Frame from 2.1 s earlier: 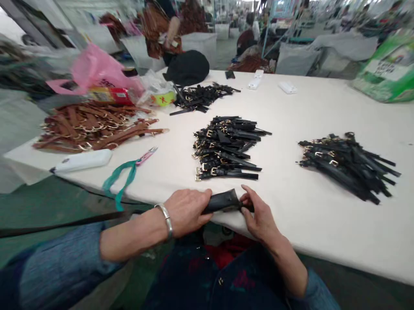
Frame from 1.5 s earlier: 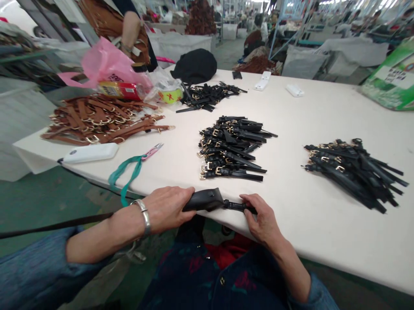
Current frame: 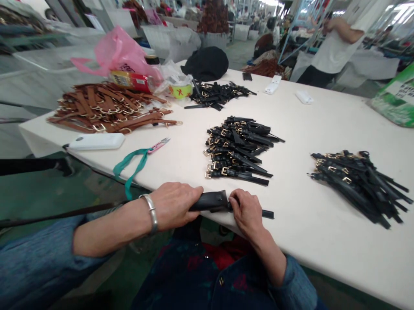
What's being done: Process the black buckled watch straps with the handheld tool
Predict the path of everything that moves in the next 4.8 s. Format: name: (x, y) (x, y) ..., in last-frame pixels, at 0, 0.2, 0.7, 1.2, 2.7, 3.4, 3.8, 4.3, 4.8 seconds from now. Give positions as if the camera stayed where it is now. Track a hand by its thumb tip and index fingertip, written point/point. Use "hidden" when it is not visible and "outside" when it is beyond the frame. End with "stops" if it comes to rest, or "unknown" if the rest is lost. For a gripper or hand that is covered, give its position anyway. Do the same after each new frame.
black corded electric trimmer: (207, 201) (208, 198) (208, 197) (209, 196) (206, 200) (207, 202) (204, 192) (206, 193) (209, 196)
left hand: (200, 210)/(196, 203) (200, 206)/(196, 200) (201, 207)/(196, 200) (204, 205)/(198, 199) (198, 209)/(193, 202) (198, 209)/(197, 201) (196, 200)/(193, 195) (199, 201)/(195, 195) (202, 204)/(199, 196)
right hand: (232, 198)/(232, 201) (234, 197)/(233, 200) (234, 209)/(233, 202) stops

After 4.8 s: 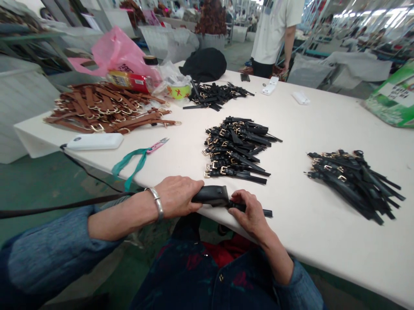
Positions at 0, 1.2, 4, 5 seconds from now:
black corded electric trimmer: (208, 195) (203, 200) (199, 205) (206, 212)
left hand: (201, 203)/(198, 195) (198, 211)/(192, 205) (194, 216)/(190, 211) (200, 225)/(193, 217)
right hand: (232, 211)/(233, 199) (247, 214)/(245, 208) (278, 166)/(278, 160) (240, 212)/(237, 207)

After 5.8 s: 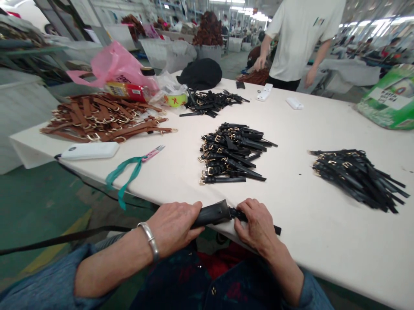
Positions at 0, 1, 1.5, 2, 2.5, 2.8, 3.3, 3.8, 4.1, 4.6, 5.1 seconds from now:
black corded electric trimmer: (208, 215) (207, 215) (225, 211) (216, 212) (210, 210) (218, 212) (210, 205) (220, 204) (201, 198) (204, 218) (208, 219)
left hand: (201, 226)/(198, 217) (201, 226)/(197, 218) (217, 220)/(212, 212) (210, 222)/(206, 214) (204, 220)/(198, 212) (211, 223)/(207, 214) (206, 216)/(199, 208) (215, 215)/(208, 207) (195, 211)/(188, 203) (198, 230)/(193, 222) (201, 230)/(196, 224)
right hand: (238, 219)/(238, 214) (243, 223)/(242, 218) (245, 224)/(244, 219) (245, 224)/(244, 219) (245, 224)/(243, 217) (244, 224)/(243, 218) (245, 224)/(244, 218) (247, 221)/(245, 216) (248, 218)/(245, 216) (247, 227)/(241, 218) (235, 227)/(233, 215)

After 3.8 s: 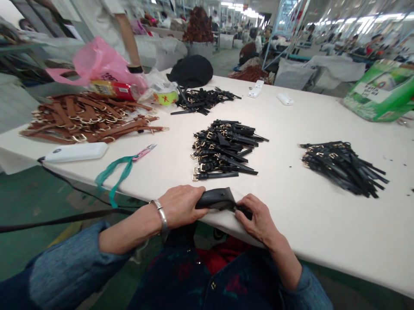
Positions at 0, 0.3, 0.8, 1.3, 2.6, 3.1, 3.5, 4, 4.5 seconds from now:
black corded electric trimmer: (213, 199) (194, 193) (198, 212) (202, 213) (206, 213) (200, 206) (213, 211) (218, 205) (211, 209)
left hand: (208, 209)/(201, 202) (188, 206)/(182, 199) (192, 224)/(187, 217) (195, 224)/(190, 219) (199, 224)/(193, 216) (194, 218)/(186, 212) (204, 223)/(198, 216) (212, 218)/(203, 209) (206, 220)/(198, 212)
right hand: (240, 214)/(239, 210) (241, 211)/(239, 209) (241, 220)/(235, 211) (230, 220)/(227, 209) (236, 218)/(232, 213) (236, 218)/(233, 213) (239, 217)/(232, 207) (246, 219)/(241, 209) (246, 219)/(242, 211)

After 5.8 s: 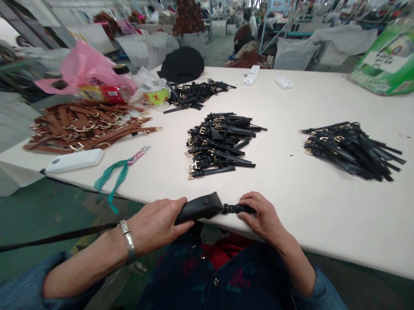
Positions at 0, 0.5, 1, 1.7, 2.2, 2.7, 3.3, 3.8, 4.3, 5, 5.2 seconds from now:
black corded electric trimmer: (197, 208) (196, 208) (194, 208) (171, 209) (170, 212) (188, 208) stops
black strap with gold buckle: (212, 172) (212, 172) (212, 172) (212, 172) (222, 187) (238, 209) stops
left hand: (190, 221)/(183, 217) (189, 221)/(184, 218) (188, 223)/(184, 219) (165, 223)/(160, 217) (165, 225)/(160, 220) (183, 220)/(177, 214) (181, 220)/(174, 214) (183, 218)/(176, 214) stops
right hand: (241, 214)/(237, 207) (237, 214)/(235, 208) (232, 217)/(229, 210) (236, 171)/(233, 164) (209, 191)/(206, 187) (221, 209)/(220, 201) (230, 210)/(223, 202) (227, 207)/(224, 204) (226, 205)/(226, 204) (221, 197)/(221, 202) (224, 191)/(222, 192)

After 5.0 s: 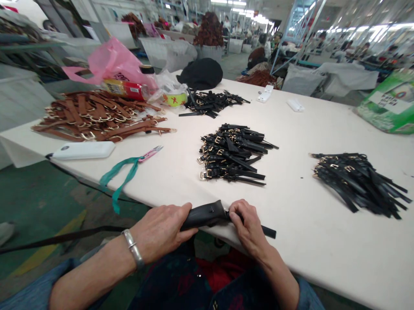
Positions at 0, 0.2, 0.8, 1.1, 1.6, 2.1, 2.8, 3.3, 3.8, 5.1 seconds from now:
black corded electric trimmer: (201, 215) (202, 216) (209, 211) (205, 210) (195, 206) (215, 199) (215, 207) (210, 213) (203, 214) (212, 214)
left hand: (195, 228)/(188, 219) (194, 229)/(188, 220) (202, 219)/(194, 211) (198, 218)/(191, 210) (192, 216)/(183, 210) (208, 209)/(200, 200) (207, 216)/(199, 208) (204, 223)/(197, 215) (195, 222)/(189, 214) (206, 223)/(203, 214)
right hand: (234, 212)/(233, 217) (239, 206)/(235, 207) (240, 225)/(236, 216) (239, 225)/(235, 217) (239, 227)/(235, 217) (239, 226)/(235, 217) (239, 225)/(237, 218) (240, 225)/(236, 218) (239, 226)/(234, 217) (240, 230)/(237, 206)

